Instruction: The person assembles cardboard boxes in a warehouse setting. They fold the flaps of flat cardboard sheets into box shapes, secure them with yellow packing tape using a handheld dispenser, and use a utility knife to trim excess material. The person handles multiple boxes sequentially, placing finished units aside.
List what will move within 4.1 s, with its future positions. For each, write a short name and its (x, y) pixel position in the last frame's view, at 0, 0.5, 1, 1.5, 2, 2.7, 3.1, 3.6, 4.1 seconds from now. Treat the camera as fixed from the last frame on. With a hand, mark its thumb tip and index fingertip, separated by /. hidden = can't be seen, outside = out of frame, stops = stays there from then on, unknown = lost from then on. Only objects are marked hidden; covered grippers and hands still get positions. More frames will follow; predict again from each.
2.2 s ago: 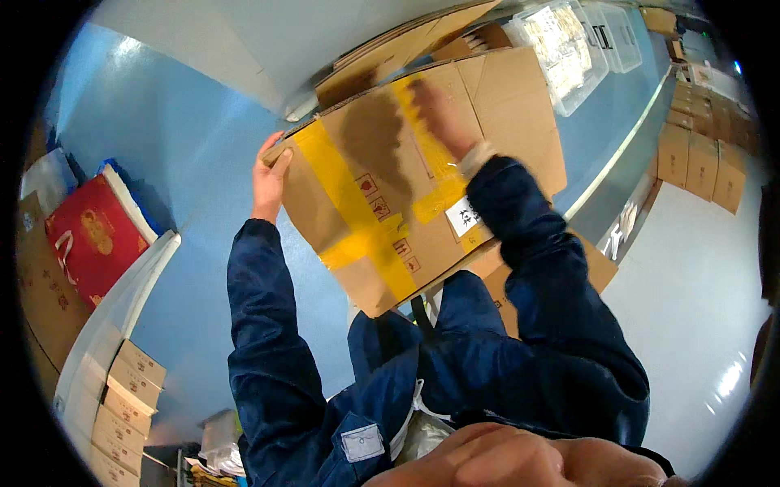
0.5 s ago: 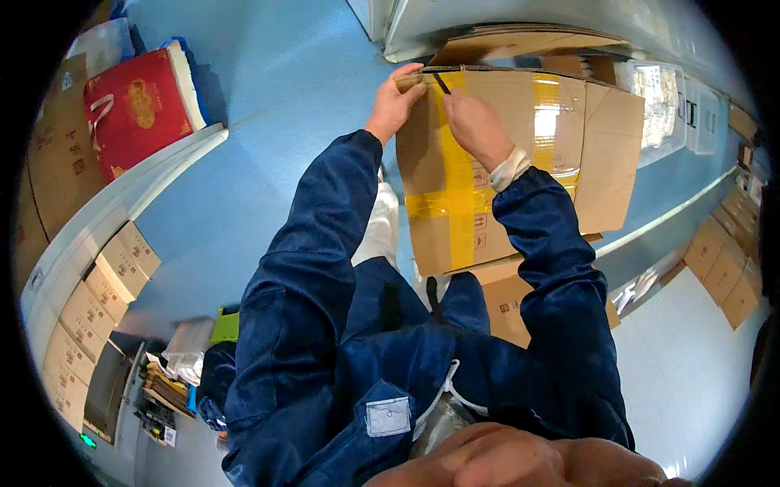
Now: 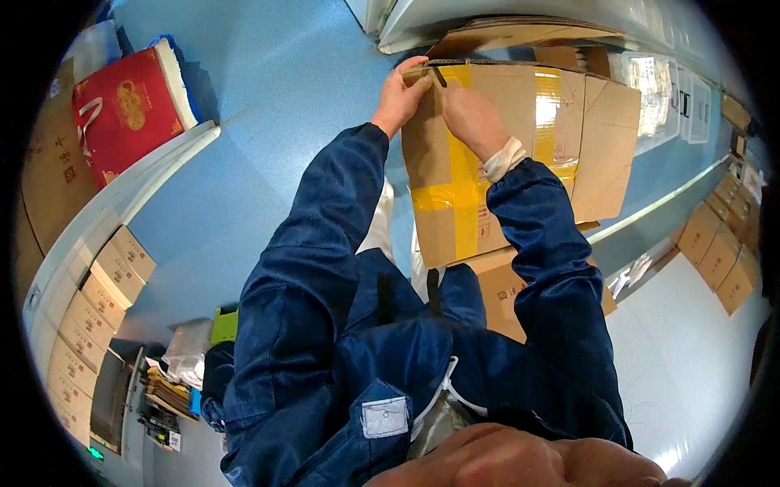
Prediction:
cardboard sheet with yellow tape: (514, 158) (515, 157) (518, 154) (517, 152) (512, 156) (476, 161) (521, 174) stops
black-handled scissors: (442, 80) (438, 81) (444, 118) (451, 183) (454, 236) (465, 317) (484, 354) (518, 388) (537, 386)
left hand: (431, 80)/(429, 60) (429, 75)/(429, 61) (429, 76)/(428, 60) (430, 75)/(427, 59) (426, 71)/(423, 53) (400, 63)/(373, 42) (491, 343)/(498, 340) (510, 384)/(512, 380) (524, 384)/(521, 381)
right hand: (448, 99)/(452, 101) (443, 103)/(447, 105) (448, 138)/(451, 140) (453, 198)/(458, 203) (456, 249)/(459, 252) (464, 328)/(467, 328) (485, 365)/(485, 361) (527, 397)/(528, 390) (553, 388)/(548, 384)

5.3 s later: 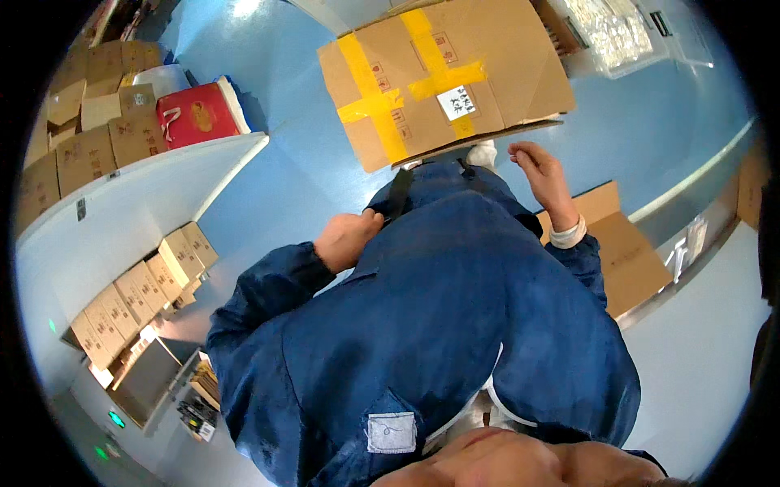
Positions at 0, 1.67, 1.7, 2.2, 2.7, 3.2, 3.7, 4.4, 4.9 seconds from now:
cardboard sheet with yellow tape: (445, 79) (376, 43) (360, 43) (306, 108) (371, 142) (443, 98) (449, 87) (452, 88) (449, 95)
left hand: (381, 236)/(375, 228) (478, 51)/(465, 31) (446, 50)/(432, 34) (198, 244)/(196, 234) (274, 232)/(269, 222) (353, 149)/(347, 143) (361, 133)/(341, 129) (370, 125)/(352, 118) (370, 114)/(351, 121)
right hand: (521, 154)/(515, 149) (486, 82)/(471, 61) (488, 75)/(471, 53) (489, 34)/(474, 49) (475, 80)/(479, 81) (542, 62)/(540, 64) (554, 62)/(554, 63) (561, 63)/(566, 62) (537, 55)/(546, 55)

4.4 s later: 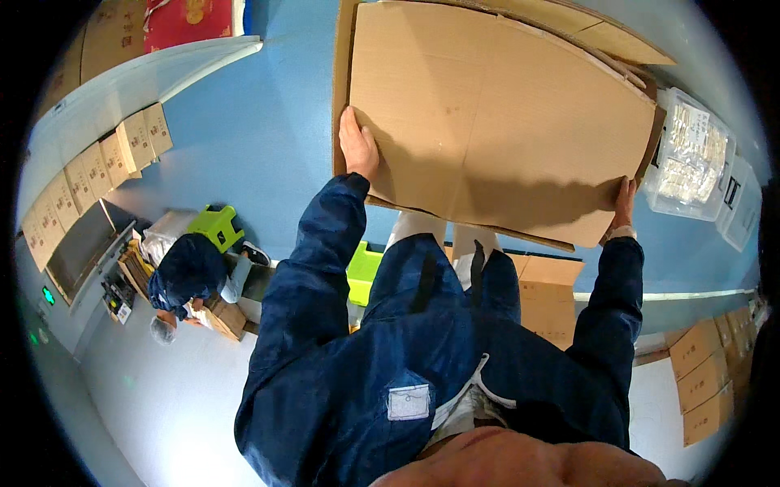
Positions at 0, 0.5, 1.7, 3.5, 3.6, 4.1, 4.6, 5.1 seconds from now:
cardboard sheet with yellow tape: (494, 122) (495, 129) (522, 130) (561, 143) (555, 132) (546, 129) (542, 123) (502, 124)
left hand: (368, 128)/(350, 108) (374, 118)/(348, 107) (503, 141)/(509, 105) (508, 141)/(510, 104) (511, 140)/(511, 103) (505, 138)/(509, 102) (507, 140)/(512, 104) (463, 110)/(447, 82)
right hand: (626, 178)/(630, 175) (612, 163)/(619, 163) (619, 183)/(637, 172) (656, 159)/(640, 154) (648, 151)/(627, 142) (627, 148)/(625, 141) (620, 156)/(638, 149) (609, 146)/(628, 143)

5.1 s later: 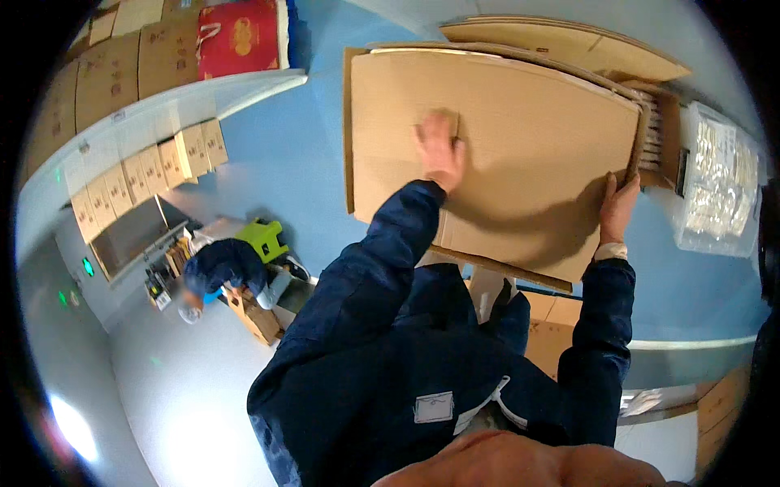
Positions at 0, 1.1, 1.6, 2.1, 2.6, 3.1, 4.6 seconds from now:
cardboard sheet with yellow tape: (490, 158) (479, 150) (466, 138) (449, 147) (461, 144) (454, 144) (463, 149)
left hand: (453, 146)/(435, 121) (393, 135)/(351, 123) (381, 116)/(382, 118) (376, 166)/(377, 156) (394, 167)/(381, 143) (363, 158)/(356, 143) (401, 150)/(362, 129)
right hand: (610, 175)/(633, 170) (537, 164)/(542, 149) (470, 165)/(467, 153) (471, 159)/(470, 150) (472, 159)/(470, 149) (472, 161)/(470, 150) (459, 163)/(453, 151)

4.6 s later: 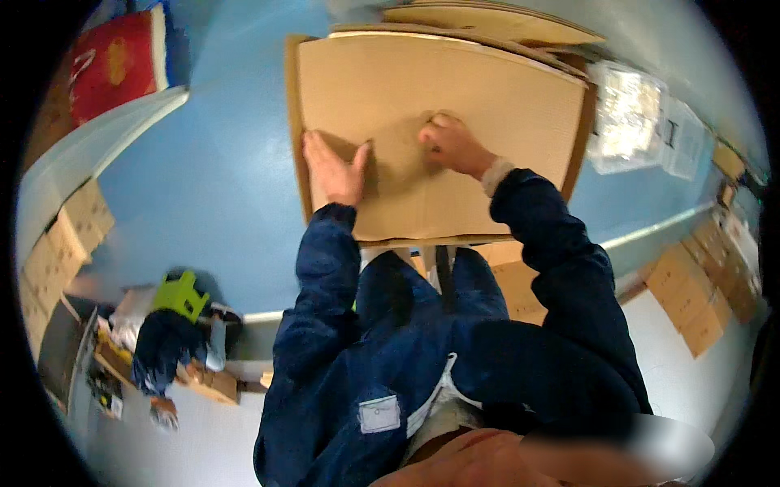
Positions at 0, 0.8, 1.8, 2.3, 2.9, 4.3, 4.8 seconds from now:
cardboard sheet with yellow tape: (439, 136) (443, 137) (443, 136) (447, 136) (442, 138) (414, 134) (409, 129)
left hand: (364, 148)/(314, 132) (360, 157)/(315, 134) (363, 150)/(314, 131) (362, 150)/(316, 132) (349, 162)/(306, 145) (368, 182)/(317, 152) (367, 181)/(330, 150)
right hand: (433, 151)/(426, 140) (428, 145)/(423, 139) (537, 152)/(566, 141) (538, 153)/(564, 138) (371, 115)/(342, 96) (318, 91)/(304, 75) (312, 87)/(327, 76)

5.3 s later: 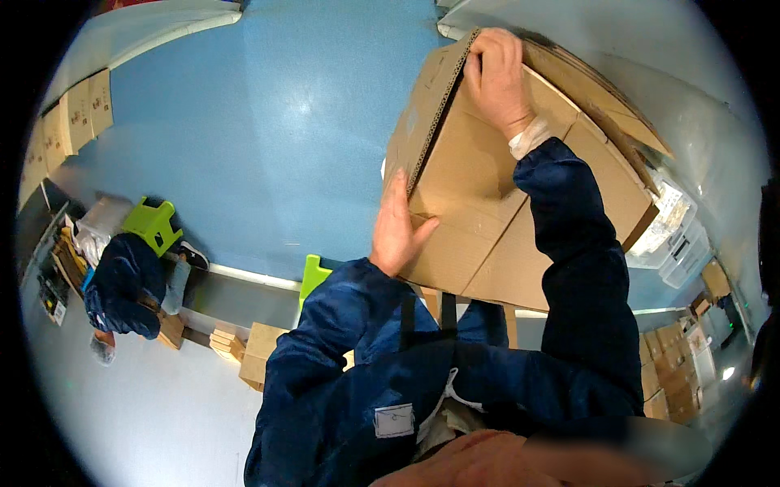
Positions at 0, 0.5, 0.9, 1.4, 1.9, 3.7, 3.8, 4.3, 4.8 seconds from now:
cardboard sheet with yellow tape: (518, 189) (537, 199) (543, 218) stops
large open cardboard box: (506, 183) (503, 190) (504, 189) (497, 170) (475, 115) (493, 157) (487, 156) (499, 159) (504, 176)
blue and orange tape dispenser: hidden hidden hidden hidden hidden (307, 344) (310, 352) (421, 351) (602, 294)
left hand: (434, 221)/(399, 172) (440, 221)/(404, 174) (431, 220)/(396, 177) (414, 188)/(387, 136) (358, 159)/(306, 114) (400, 162)/(366, 141) (394, 163)/(366, 145) (388, 175)/(338, 151) (382, 225)/(346, 201)
right hand: (468, 59)/(472, 47) (542, 83)/(563, 67) (608, 255)/(624, 256) (593, 255)/(600, 251) (522, 312)/(528, 306) (308, 343)/(306, 347) (309, 352)/(303, 353) (410, 357)/(413, 353) (595, 298)/(594, 297)

